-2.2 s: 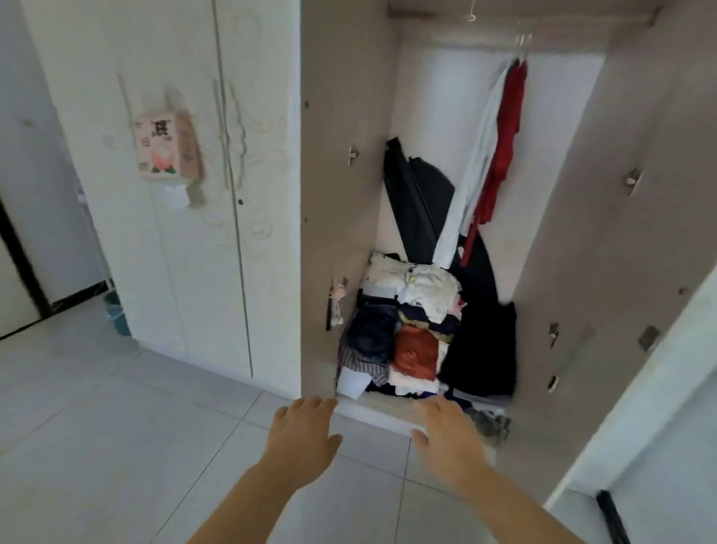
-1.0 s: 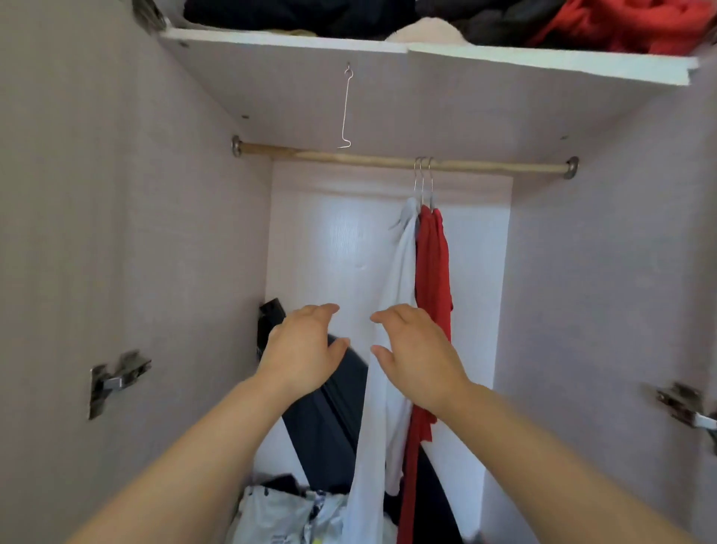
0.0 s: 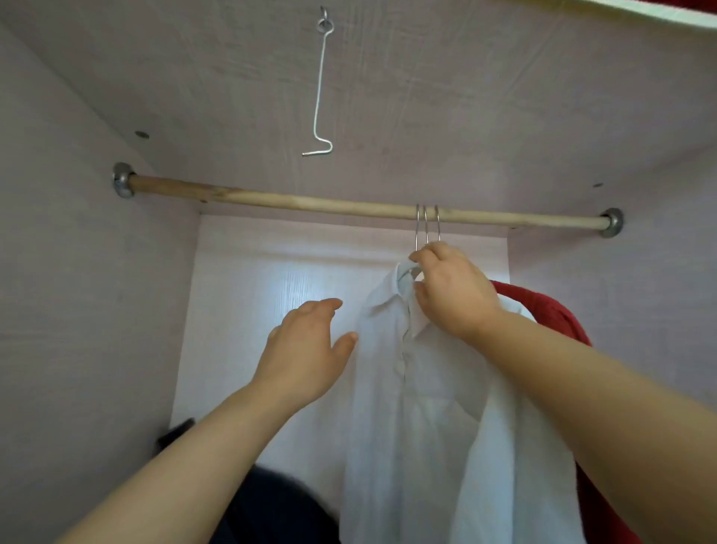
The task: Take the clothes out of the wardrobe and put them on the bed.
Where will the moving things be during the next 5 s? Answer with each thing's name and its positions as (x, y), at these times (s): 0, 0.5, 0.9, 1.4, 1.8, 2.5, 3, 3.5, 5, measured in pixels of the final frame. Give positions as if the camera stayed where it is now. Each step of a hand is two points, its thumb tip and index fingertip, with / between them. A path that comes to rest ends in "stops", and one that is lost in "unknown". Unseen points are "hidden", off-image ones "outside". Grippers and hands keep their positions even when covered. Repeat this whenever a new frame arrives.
white collared shirt on hanger: (448, 421) (425, 385) (393, 384) outside hidden hidden hidden hidden hidden
left hand: (352, 324)/(338, 289) (360, 302)/(347, 267) (319, 275)/(318, 250) outside unknown
right hand: (420, 276)/(412, 252) (427, 266)/(426, 258) (377, 257)/(369, 233) (150, 525)/(132, 493) unknown

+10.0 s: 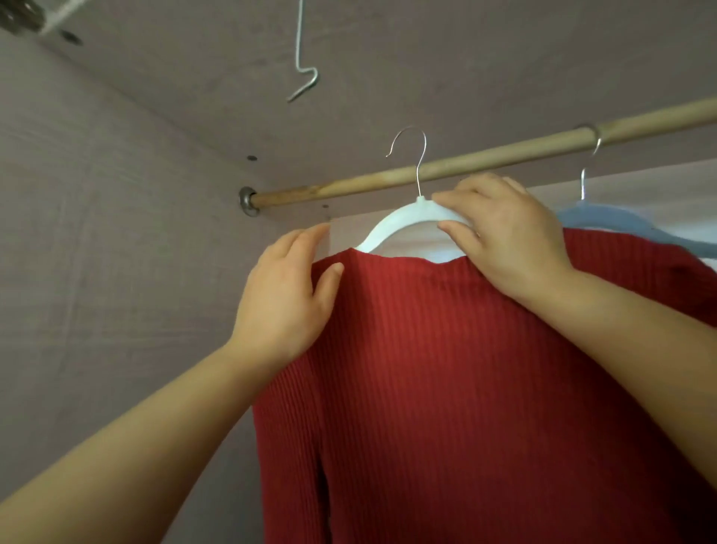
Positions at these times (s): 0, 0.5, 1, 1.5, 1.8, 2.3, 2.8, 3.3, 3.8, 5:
dark red ribbed sweater on hanger: (459, 409) outside hidden hidden hidden hidden hidden hidden hidden hidden
left hand: (336, 264)/(322, 222) outside unknown
right hand: (442, 218)/(434, 194) (217, 508)/(219, 463) unknown

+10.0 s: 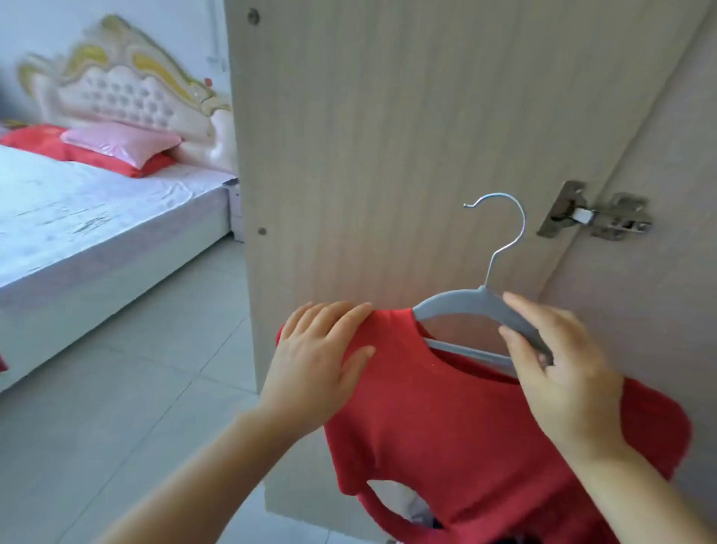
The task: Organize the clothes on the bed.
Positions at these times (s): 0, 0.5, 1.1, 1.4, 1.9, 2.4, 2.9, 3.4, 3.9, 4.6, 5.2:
red short-sleeved T-shirt on hanger: (465, 437) (161, 402) (31, 311) (47, 266) (45, 224) (30, 214) (10, 232) (21, 258) (9, 258) stops
left hand: (370, 344)/(366, 312) (9, 324)/(24, 315) outside outside outside outside outside outside outside outside outside
right hand: (511, 326)/(509, 295) (162, 294)/(158, 267) (25, 231)/(15, 210) (34, 201)/(24, 186) (26, 173)/(16, 162) (13, 173)/(2, 165) outside outside outside outside outside

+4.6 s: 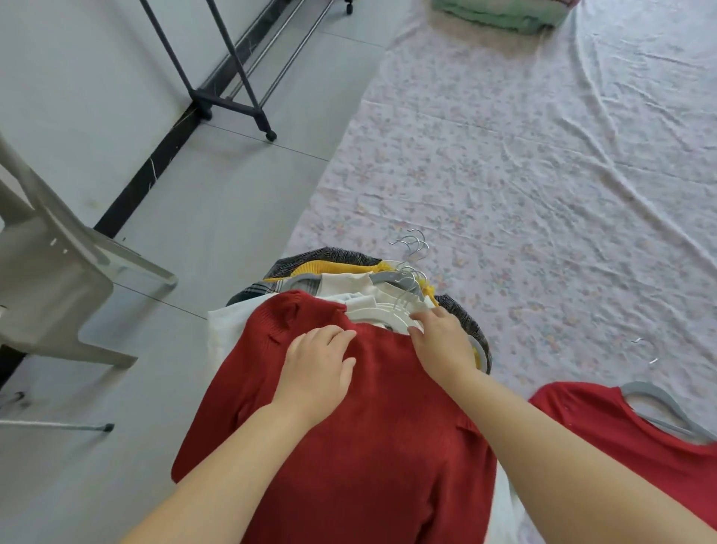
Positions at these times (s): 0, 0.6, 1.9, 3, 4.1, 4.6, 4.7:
dark red ribbed sweater on hanger: (358, 443) (346, 450) hidden hidden outside outside outside
left hand: (353, 352)/(355, 324) (346, 342)/(349, 306) unknown
right hand: (411, 322)/(410, 312) (394, 330)/(400, 320) unknown

